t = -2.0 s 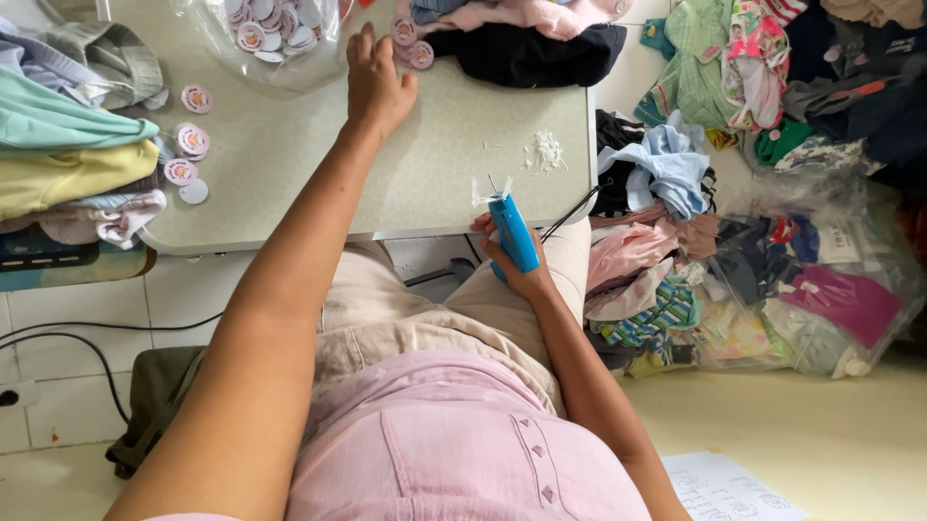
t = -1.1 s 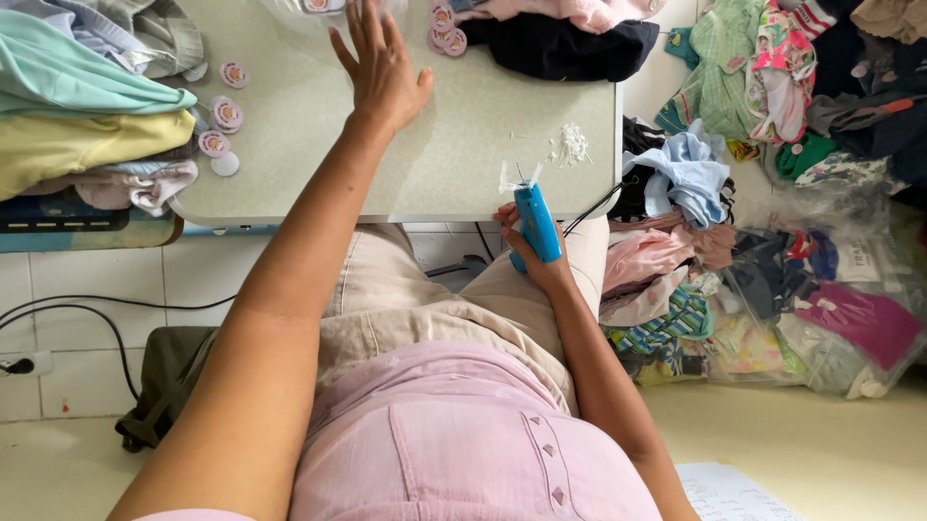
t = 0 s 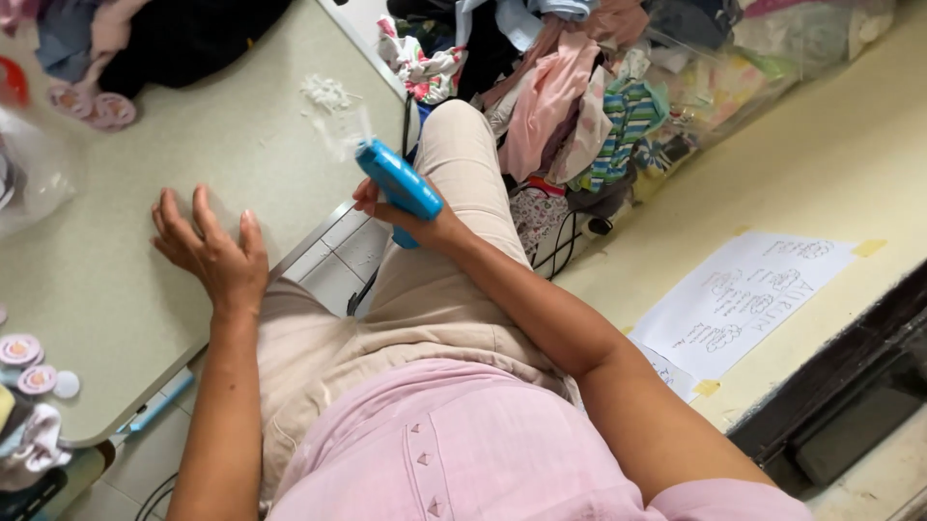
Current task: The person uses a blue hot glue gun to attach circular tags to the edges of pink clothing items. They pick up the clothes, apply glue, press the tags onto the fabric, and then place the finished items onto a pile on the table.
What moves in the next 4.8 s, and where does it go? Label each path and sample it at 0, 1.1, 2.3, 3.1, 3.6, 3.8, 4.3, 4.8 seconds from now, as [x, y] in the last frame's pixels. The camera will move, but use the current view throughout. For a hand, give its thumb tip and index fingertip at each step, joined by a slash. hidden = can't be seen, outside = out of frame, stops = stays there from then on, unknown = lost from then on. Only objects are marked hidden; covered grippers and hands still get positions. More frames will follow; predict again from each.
blue tagging gun: [398, 181] [514, 176] [521, 162] [565, 163] [586, 237] [381, 234] [257, 184] [276, 189]
small pink garment: [545, 104] [545, 104] [532, 105] [525, 109] [428, 214] [124, 360] [74, 307] [164, 261]
left hand: [255, 215]/[205, 185] [495, 192]/[499, 189] [485, 186]/[494, 176] [494, 195]/[500, 177] [410, 285]/[373, 223] [237, 356]/[233, 351] [155, 282]/[165, 254] [202, 214]/[112, 177]
right hand: [363, 211]/[368, 199] [497, 180]/[501, 178] [505, 170]/[517, 155] [549, 158]/[541, 145] [507, 246]/[487, 203] [371, 294]/[326, 267] [239, 218]/[238, 206] [261, 218]/[259, 209]

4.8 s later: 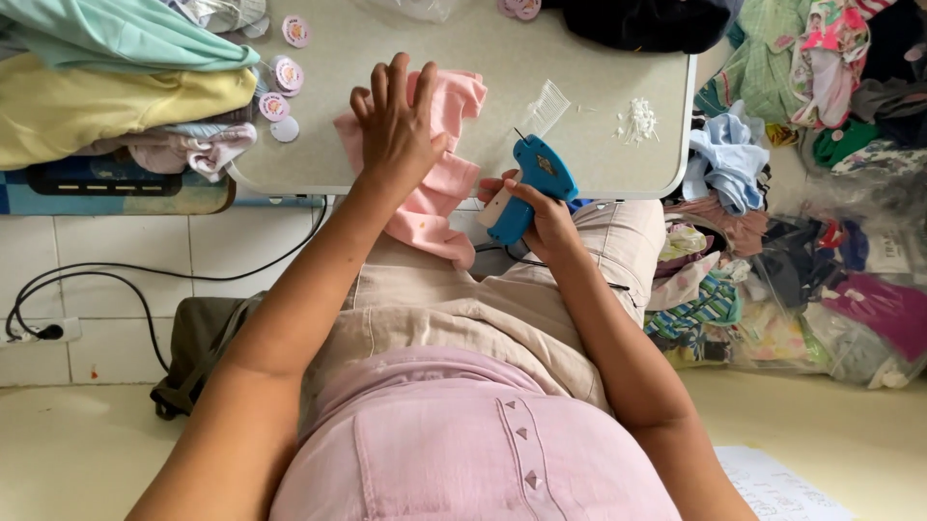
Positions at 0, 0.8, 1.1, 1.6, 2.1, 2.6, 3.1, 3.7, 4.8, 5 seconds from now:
blue tagging gun: [539, 177] [534, 163] [541, 116] [583, 124] [470, 195] [552, 158] [526, 139] [546, 133] [582, 134] [582, 134]
small pink garment: [429, 159] [447, 153] [439, 124] [365, 132] [387, 92] [425, 166] [409, 162] [428, 166] [454, 169] [458, 164]
left hand: [440, 135]/[428, 65] [413, 111]/[448, 111] [376, 91]/[419, 89] [310, 80]/[342, 70] [245, 3]/[247, 34] [394, 161]/[402, 136] [408, 162]/[393, 104] [459, 191]/[428, 129] [430, 146]/[429, 143] [426, 121]/[431, 115]
right hand: [510, 186]/[506, 176] [509, 172]/[507, 158] [497, 144]/[499, 116] [540, 142]/[548, 116] [444, 235]/[434, 201] [521, 155]/[521, 151] [498, 139]/[491, 136] [529, 131]/[509, 129] [546, 139]/[548, 107] [545, 138]/[547, 108]

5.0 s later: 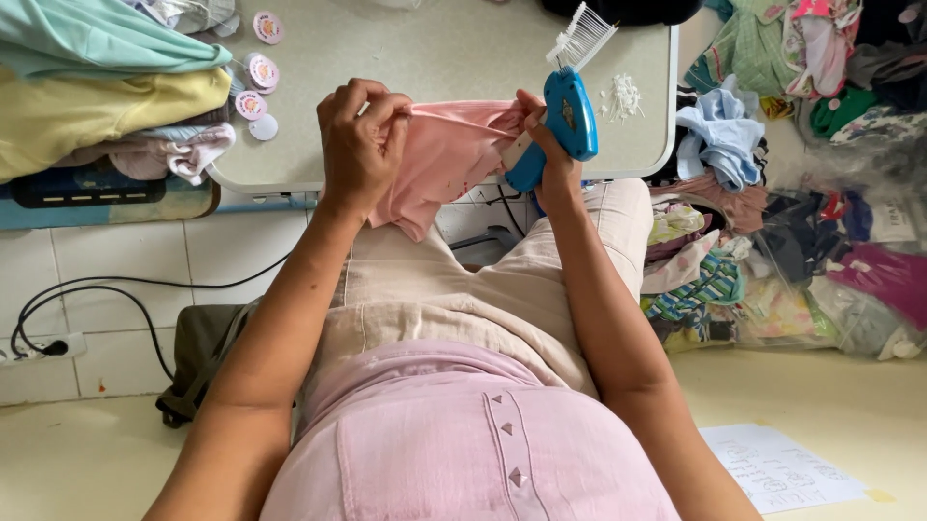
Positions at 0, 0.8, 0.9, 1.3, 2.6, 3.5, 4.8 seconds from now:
blue tagging gun: [565, 120] [565, 128] [560, 130] [536, 133] [518, 155] [522, 156] [507, 151]
small pink garment: [439, 156] [439, 159] [440, 159] [427, 158] [422, 170] [413, 167] [409, 165]
left hand: [405, 114]/[408, 108] [463, 138]/[454, 129] [460, 138]/[456, 134] [423, 119]/[425, 116] [436, 122]/[437, 118] [392, 12]/outside [427, 85]/[429, 81]
right hand: [527, 126]/[529, 96] [532, 129]/[531, 126] [522, 132]/[523, 127] [493, 142]/[500, 135] [496, 187]/[497, 158] [495, 187]/[499, 162] [486, 179]/[490, 161]

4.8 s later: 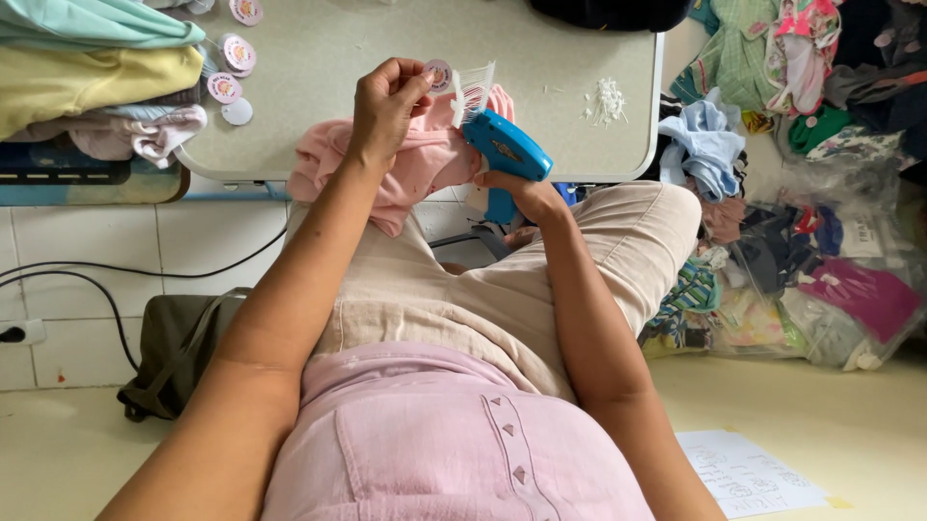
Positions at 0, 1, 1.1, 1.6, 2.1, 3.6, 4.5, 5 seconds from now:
small pink garment: [406, 159] [404, 165] [404, 166] [401, 165] [405, 162] [409, 169] [411, 161] [385, 158]
round paper tag: [436, 77] [459, 91] [461, 91] [469, 114] hidden hidden hidden hidden
left hand: [430, 78]/[432, 75] [448, 107]/[447, 96] [450, 107]/[452, 91] [473, 124]/[473, 109] [419, 109]/[413, 112] [449, 117]/[451, 113] [440, 109]/[446, 106] [443, 124]/[446, 127]
right hand: [484, 178]/[488, 159] [493, 169]/[489, 148] [496, 169]/[489, 146] [493, 171]/[490, 147] [493, 171]/[491, 150] [487, 180]/[482, 162] [472, 179]/[474, 155] [472, 173]/[476, 142]

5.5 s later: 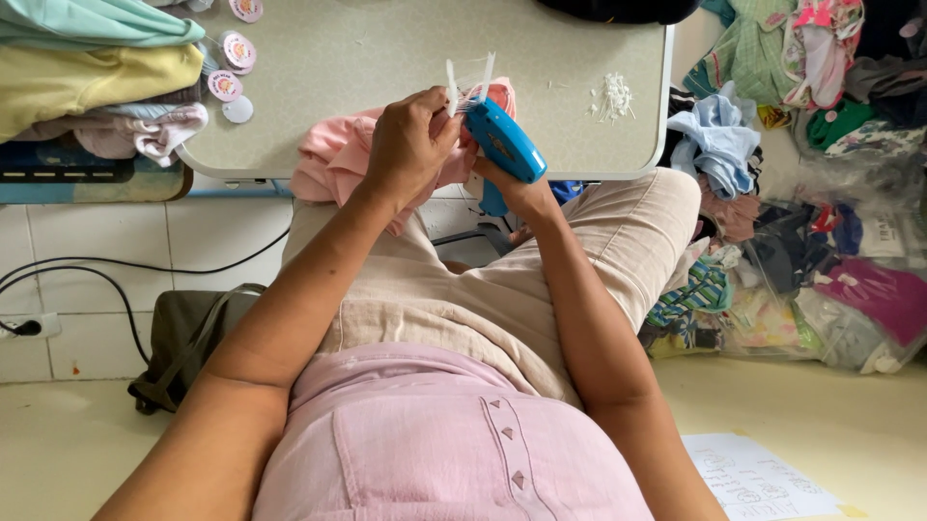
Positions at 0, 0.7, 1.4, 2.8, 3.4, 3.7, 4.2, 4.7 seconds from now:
blue tagging gun: [503, 143] [508, 141] [519, 141] [532, 151] [522, 149] [512, 147] [507, 148] [532, 130]
small pink garment: [369, 156] [366, 157] [366, 156] [377, 155] [378, 155] [401, 151] [405, 137] [399, 153]
round paper tag: hidden hidden hidden hidden hidden [437, 83] [398, 86] hidden
left hand: [455, 119]/[444, 121] [459, 110]/[459, 103] [466, 122]/[471, 107] [498, 137]/[501, 102] [472, 119]/[478, 117] [416, 88]/[424, 88] [357, 84]/[373, 83] [447, 114]/[450, 125]
right hand: [468, 167]/[474, 129] [476, 165]/[480, 125] [509, 147]/[480, 148] [517, 157]/[504, 176] [500, 157]/[490, 165] [489, 159]/[477, 160] [486, 169]/[475, 160] [490, 144]/[493, 138]

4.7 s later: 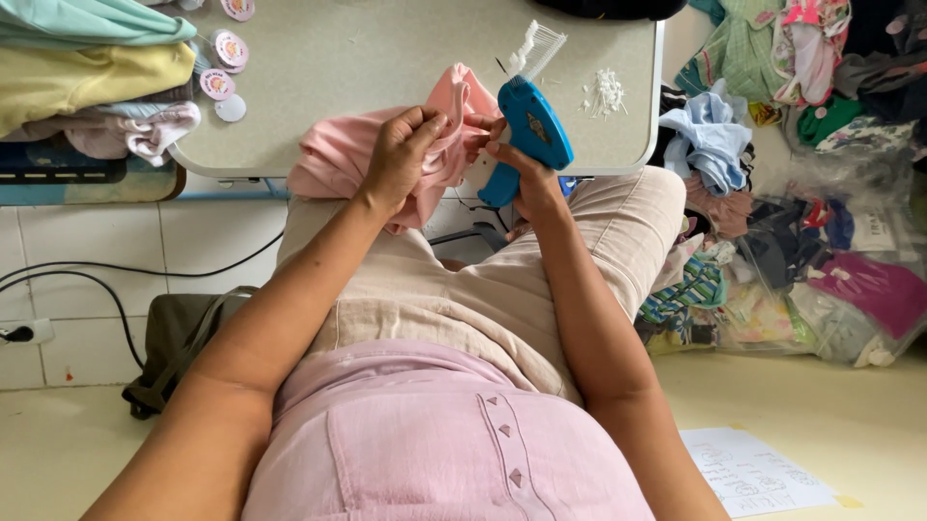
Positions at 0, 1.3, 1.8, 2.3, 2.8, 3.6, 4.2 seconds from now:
blue tagging gun: [532, 129] [529, 134] [534, 132] [524, 136] [492, 229] [544, 144] [508, 168]
small pink garment: [398, 152] [385, 151] [380, 158] [385, 165] [430, 203] [463, 149] [442, 137]
round paper tag: hidden [483, 154] [467, 140] [446, 97] [373, 28] [406, 138] [381, 127]
left hand: [446, 113]/[449, 124] [469, 159]/[479, 142] [457, 141]/[461, 160] [452, 107]/[479, 132] [388, 43]/[421, 62] [420, 140]/[438, 158] [390, 124]/[406, 146]
right hand: [490, 143]/[492, 137] [483, 156]/[494, 140] [495, 146]/[497, 129] [490, 156]/[498, 151] [473, 179]/[469, 159] [557, 139]/[524, 131] [470, 206]/[479, 156]

